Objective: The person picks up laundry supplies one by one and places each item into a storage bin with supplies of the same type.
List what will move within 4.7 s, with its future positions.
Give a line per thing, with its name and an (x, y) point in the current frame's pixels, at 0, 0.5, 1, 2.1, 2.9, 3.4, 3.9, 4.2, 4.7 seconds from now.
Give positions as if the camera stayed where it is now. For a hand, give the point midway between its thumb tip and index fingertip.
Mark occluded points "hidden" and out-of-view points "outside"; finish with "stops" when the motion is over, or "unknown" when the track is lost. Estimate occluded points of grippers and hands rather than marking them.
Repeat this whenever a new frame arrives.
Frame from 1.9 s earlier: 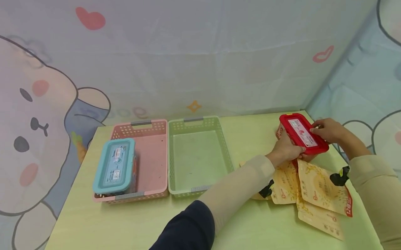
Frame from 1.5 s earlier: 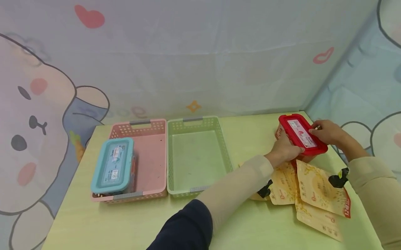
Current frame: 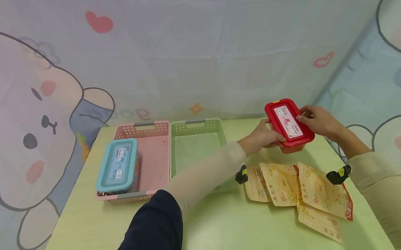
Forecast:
red-lidded laundry pod box: (289, 124) (279, 122) (269, 120) (258, 118) (247, 114) (237, 114) (227, 115) (223, 116) (212, 117)
left hand: (273, 129) (261, 123) (251, 120) (239, 115) (230, 111) (221, 110) (212, 111) (208, 112) (199, 114)
right hand: (289, 117) (280, 116) (271, 115) (261, 113) (252, 111) (242, 111) (235, 112) (230, 114) (221, 115)

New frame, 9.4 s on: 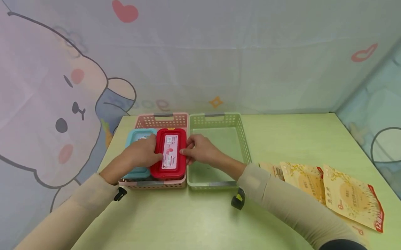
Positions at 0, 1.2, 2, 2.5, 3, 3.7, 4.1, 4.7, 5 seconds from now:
left hand: (161, 149) (165, 152) (165, 155) (164, 155) (165, 155) (161, 150) (170, 146) (189, 125) (198, 123)
right hand: (182, 149) (183, 150) (183, 150) (184, 151) (184, 152) (185, 152) (188, 147) (201, 138) (209, 135)

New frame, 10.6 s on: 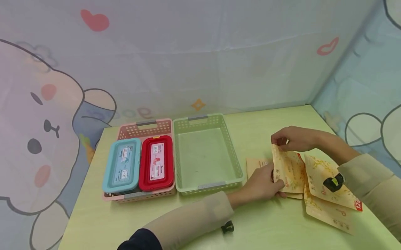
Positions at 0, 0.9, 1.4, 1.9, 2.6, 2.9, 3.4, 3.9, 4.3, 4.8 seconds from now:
yellow pouch with red stripe: (289, 170) (291, 165) (290, 159) (288, 153) (279, 146) (275, 145) (271, 142) (265, 142) (259, 140) (252, 138)
left hand: (274, 178) (279, 173) (275, 168) (273, 162) (262, 156) (257, 155) (250, 151) (243, 145) (236, 140) (228, 137)
right hand: (271, 148) (276, 142) (276, 136) (275, 131) (271, 124) (270, 123) (269, 121) (270, 121) (266, 120) (262, 119)

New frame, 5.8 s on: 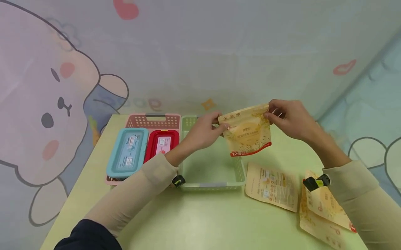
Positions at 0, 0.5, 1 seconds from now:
yellow pouch with red stripe: (247, 131) (236, 126) (227, 124)
left hand: (224, 126) (217, 117) (209, 114)
right hand: (260, 118) (251, 116) (242, 117)

